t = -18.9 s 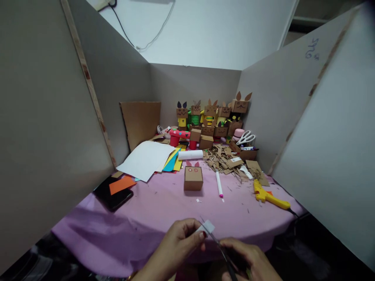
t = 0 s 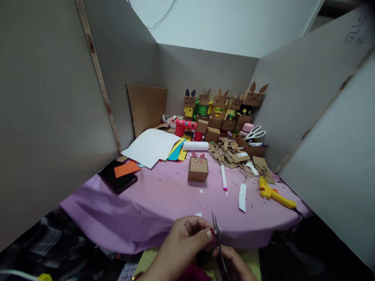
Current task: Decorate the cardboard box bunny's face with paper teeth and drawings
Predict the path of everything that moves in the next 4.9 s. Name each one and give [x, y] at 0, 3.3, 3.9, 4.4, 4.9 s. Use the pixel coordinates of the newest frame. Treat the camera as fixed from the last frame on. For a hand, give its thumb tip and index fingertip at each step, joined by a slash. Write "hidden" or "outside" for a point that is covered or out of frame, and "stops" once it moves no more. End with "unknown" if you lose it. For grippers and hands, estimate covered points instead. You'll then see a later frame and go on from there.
black-handled scissors: hidden hidden [230, 227] [222, 204] [214, 197]
small white paper square: [217, 230] [214, 223] [216, 218] [216, 218] hidden
left hand: [219, 232]/[214, 239] [211, 228]/[212, 233] [217, 212]/[216, 214] [212, 197]/[209, 201] [206, 170]/[205, 175]

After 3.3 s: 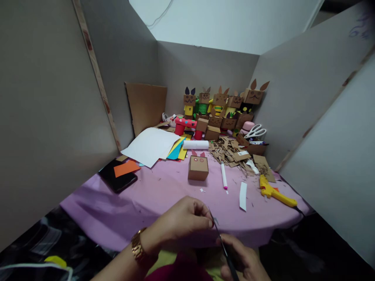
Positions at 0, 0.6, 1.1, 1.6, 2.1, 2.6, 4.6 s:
black-handled scissors: hidden [230, 226] [222, 203] [211, 197] stops
left hand: [211, 227]/[213, 232] [217, 211]/[216, 213] [213, 196]/[210, 199] [206, 169]/[205, 174] [201, 157]/[200, 160] [199, 157]/[199, 161] [177, 158]/[177, 158]

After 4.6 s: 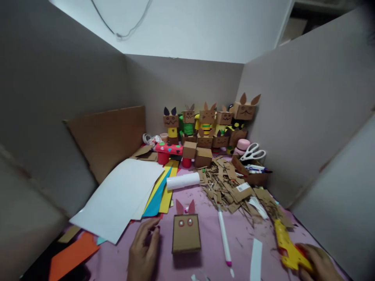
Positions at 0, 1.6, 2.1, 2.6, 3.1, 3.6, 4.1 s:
yellow hot glue gun: [291, 251] hidden hidden hidden [219, 239] stops
left hand: [157, 228]/[159, 222] [180, 241]/[188, 221] [180, 244]/[189, 224] [192, 257]/[171, 214] [193, 261]/[174, 216] stops

